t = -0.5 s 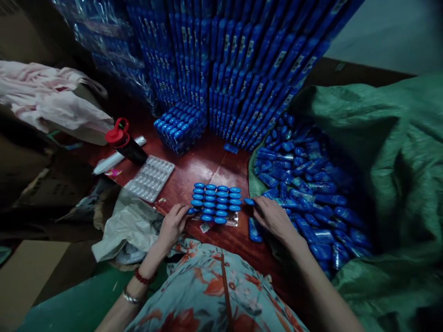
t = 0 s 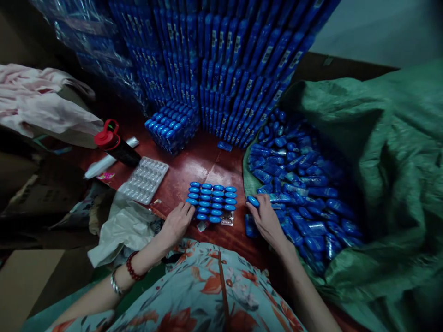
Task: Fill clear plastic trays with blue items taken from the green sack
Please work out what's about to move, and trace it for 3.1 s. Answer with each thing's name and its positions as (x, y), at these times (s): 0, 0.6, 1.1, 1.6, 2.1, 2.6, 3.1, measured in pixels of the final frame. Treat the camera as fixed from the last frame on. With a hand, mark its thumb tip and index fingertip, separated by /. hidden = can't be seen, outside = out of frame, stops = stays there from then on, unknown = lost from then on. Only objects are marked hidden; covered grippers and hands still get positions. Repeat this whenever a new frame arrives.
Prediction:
small blue packet: (191, 202) (201, 189) stops
small blue packet: (253, 201) (236, 201) (232, 197) stops
small blue packet: (225, 146) (225, 146) (225, 146) (225, 146) (223, 149) (176, 189) (189, 202)
small blue packet: (251, 226) (251, 226) (251, 226) (251, 226) (251, 226) (243, 223) (239, 229)
left hand: (185, 216)/(194, 211) (193, 207)/(202, 202) (195, 205)/(200, 197) (216, 168)/(222, 163) (222, 153)/(225, 150) (173, 189)/(175, 183) (180, 206)/(187, 198)
right hand: (248, 203)/(248, 198) (239, 211)/(230, 205) (233, 210)/(229, 206) (232, 209)/(228, 199) (275, 240)/(269, 228) (247, 229)/(245, 216) (242, 232)/(244, 233)

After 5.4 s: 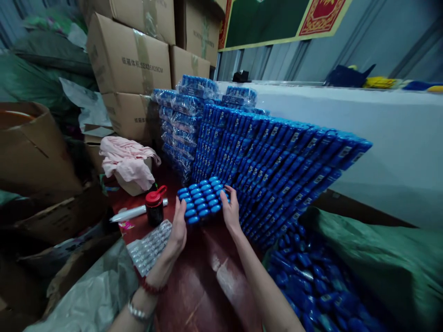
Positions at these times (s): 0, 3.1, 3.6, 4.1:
clear tray filled with blue items: (202, 200) (180, 180) (185, 178) (185, 178)
right hand: (224, 191)/(225, 185) (199, 189)/(199, 187) (197, 191)/(200, 187) (203, 192)/(211, 187)

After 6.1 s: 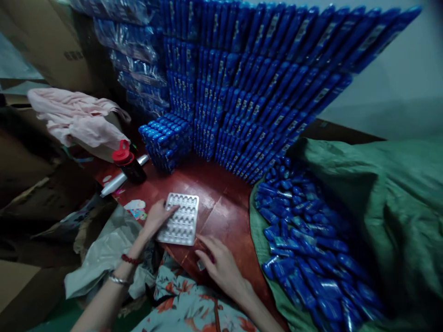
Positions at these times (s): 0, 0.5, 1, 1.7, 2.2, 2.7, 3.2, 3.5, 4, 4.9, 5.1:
stack of clear plastic trays: (179, 219) (220, 211) (230, 218) (170, 199) stops
single clear plastic tray: hidden hidden hidden (238, 234) (239, 237) (234, 235) (218, 238) (217, 242) (218, 250) stops
small blue packet: hidden hidden hidden hidden hidden hidden hidden hidden hidden (253, 225) (243, 233)
left hand: (178, 205)/(170, 203) (216, 213)/(218, 210) (222, 223)/(235, 233) (167, 207)/(166, 194) (180, 205)/(177, 195) (244, 235)/(243, 215) (225, 236)/(221, 217) (225, 239)/(222, 221) (222, 249)/(223, 231) (216, 258)/(218, 239) (221, 266)/(224, 242)
right hand: (199, 251)/(194, 235) (219, 237)/(220, 234) (226, 239)/(223, 241) (225, 257)/(222, 254) (268, 183)/(277, 177) (300, 205)/(303, 199) (310, 191)/(322, 190) (295, 198)/(309, 195) (258, 206)/(260, 198) (252, 232)/(250, 221) (242, 235)/(239, 229)

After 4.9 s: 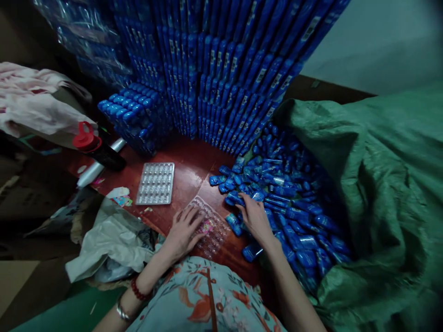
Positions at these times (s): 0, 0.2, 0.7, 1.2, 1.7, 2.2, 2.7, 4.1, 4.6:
small blue packet: (236, 198) (224, 207) (213, 205) (203, 203) stops
small blue packet: hidden (230, 199) (230, 199) (227, 204) (214, 207) stops
small blue packet: (216, 181) (216, 181) (216, 181) (216, 181) (216, 181) (216, 181) (217, 176) (204, 211) (206, 210)
small blue packet: (227, 186) (227, 186) (227, 186) (227, 186) (227, 186) (227, 186) (224, 183) (214, 212) (214, 212)
left hand: (203, 233)/(205, 216) (209, 239)/(211, 217) (211, 237)/(209, 220) (209, 234)/(209, 216) (209, 230)/(207, 213) (202, 222)/(204, 213) (214, 181)/(222, 174) (199, 218)/(207, 208) (221, 189)/(224, 175)
right hand: (238, 205)/(236, 195) (226, 209)/(223, 204) (207, 210)/(202, 205) (234, 203)/(224, 200) (219, 211)/(217, 208) (217, 207)/(215, 204) (224, 189)/(217, 183) (222, 222)/(218, 210) (242, 214)/(248, 202)

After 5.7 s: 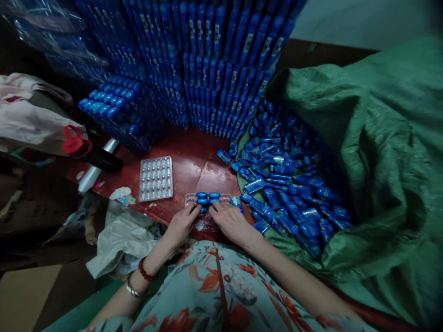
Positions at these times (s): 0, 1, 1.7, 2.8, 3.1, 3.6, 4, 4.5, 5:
small blue packet: (202, 209) (207, 199) stops
small blue packet: (213, 207) (218, 197) stops
small blue packet: hidden (258, 186) (192, 208) (204, 207) (204, 203) stops
small blue packet: hidden (263, 208) (224, 213) (214, 207) (216, 203) stops
small blue packet: hidden hidden (245, 195) (245, 195) (245, 195) (252, 190) (248, 207) (252, 208) (208, 223)
small blue packet: hidden hidden hidden (263, 205) (261, 203) (268, 202) (267, 201) (268, 197) (233, 211)
left hand: (196, 215)/(204, 208) (252, 192)/(256, 185) (194, 212)/(194, 205) (199, 215)/(207, 208) (219, 220)/(230, 213) (246, 196)/(251, 184) (233, 219)/(243, 211) (248, 215)/(255, 205) (206, 225)/(210, 219)
right hand: (215, 214)/(210, 213) (261, 210)/(261, 204) (227, 218)/(224, 210) (222, 212)/(210, 205) (260, 206)/(261, 199) (269, 206)/(270, 202) (269, 205)/(271, 200) (271, 200)/(278, 196) (240, 214)/(239, 206)

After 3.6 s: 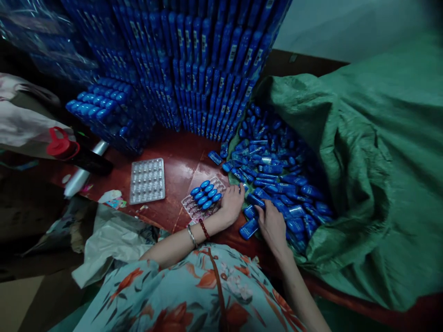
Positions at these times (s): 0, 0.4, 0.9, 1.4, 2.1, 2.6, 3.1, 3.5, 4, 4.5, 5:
small blue packet: (242, 190) (238, 206) (242, 207) (199, 223) (197, 214) (195, 208) stops
small blue packet: (257, 201) (256, 200) (255, 196) (223, 210) (213, 208) (206, 207) stops
small blue packet: (249, 228) (249, 228) (249, 228) (249, 228) (249, 228) (249, 228) (251, 229) (250, 224) (199, 224) (187, 218) (192, 214)
small blue packet: hidden hidden hidden hidden (251, 211) (253, 210) (250, 207) (261, 211) (230, 214) (224, 222) (223, 212)
left hand: (236, 196)/(241, 185) (224, 218)/(233, 211) (238, 215)/(245, 205) (198, 226)/(201, 219) (190, 221)/(200, 213) (190, 215)/(198, 205) (243, 235)/(252, 233) (243, 229)/(248, 224) (196, 224)/(196, 215) (183, 222)/(191, 213) (185, 223)/(197, 215)
right hand: (257, 205)/(259, 201) (257, 204)/(260, 199) (259, 198)/(265, 195) (230, 213)/(229, 206) (208, 218)/(202, 214) (255, 222)/(243, 212) (253, 212)/(245, 207) (269, 204)/(266, 202) (236, 209)/(236, 202) (231, 216)/(230, 211) (226, 214)/(227, 210)

